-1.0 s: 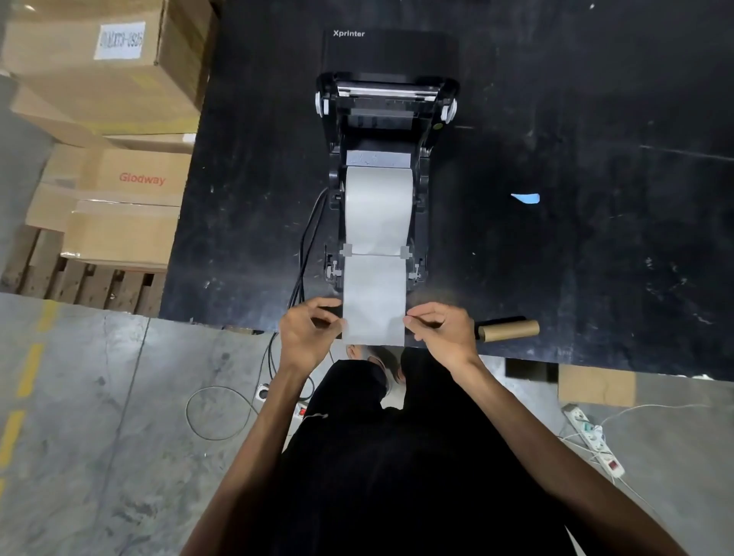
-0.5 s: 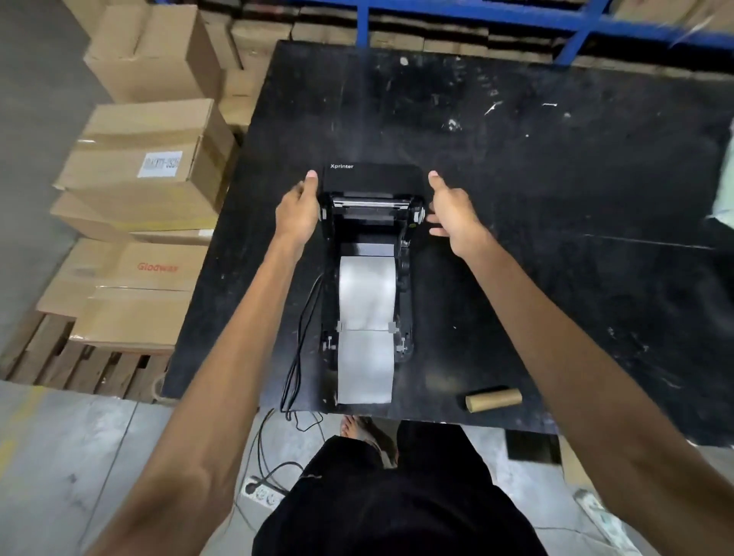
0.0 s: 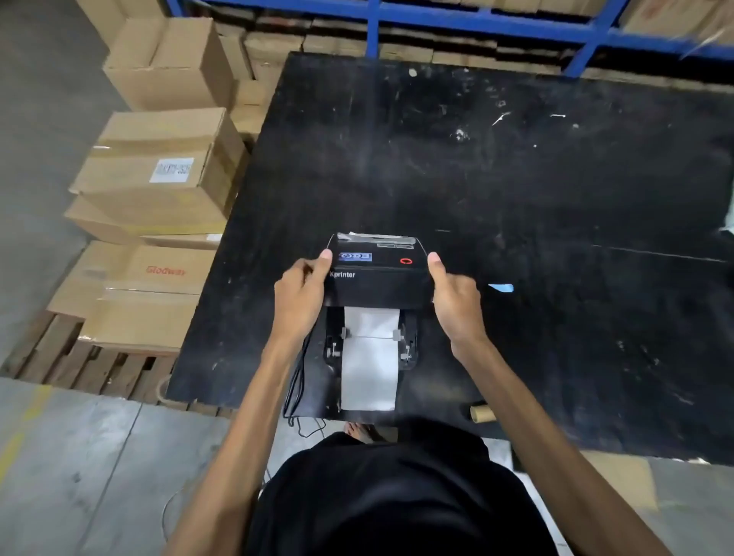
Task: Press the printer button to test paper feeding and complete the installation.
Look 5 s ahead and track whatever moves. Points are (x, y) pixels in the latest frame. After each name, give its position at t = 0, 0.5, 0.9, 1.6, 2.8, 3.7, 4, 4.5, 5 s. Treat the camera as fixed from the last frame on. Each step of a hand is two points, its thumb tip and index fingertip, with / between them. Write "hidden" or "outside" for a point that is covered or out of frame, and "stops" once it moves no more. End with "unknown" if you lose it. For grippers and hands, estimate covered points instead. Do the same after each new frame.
black label printer cover: (377, 266) (374, 298) (373, 305) stops
left hand: (325, 253)/(330, 277) (334, 338)/(322, 324) (334, 347)/(320, 328) (331, 350)/(321, 330) (330, 349)/(318, 328) (331, 349)/(326, 335) stops
right hand: (432, 255)/(443, 300) (414, 337)/(422, 327) (413, 348)/(422, 334) (412, 347)/(421, 331) stops

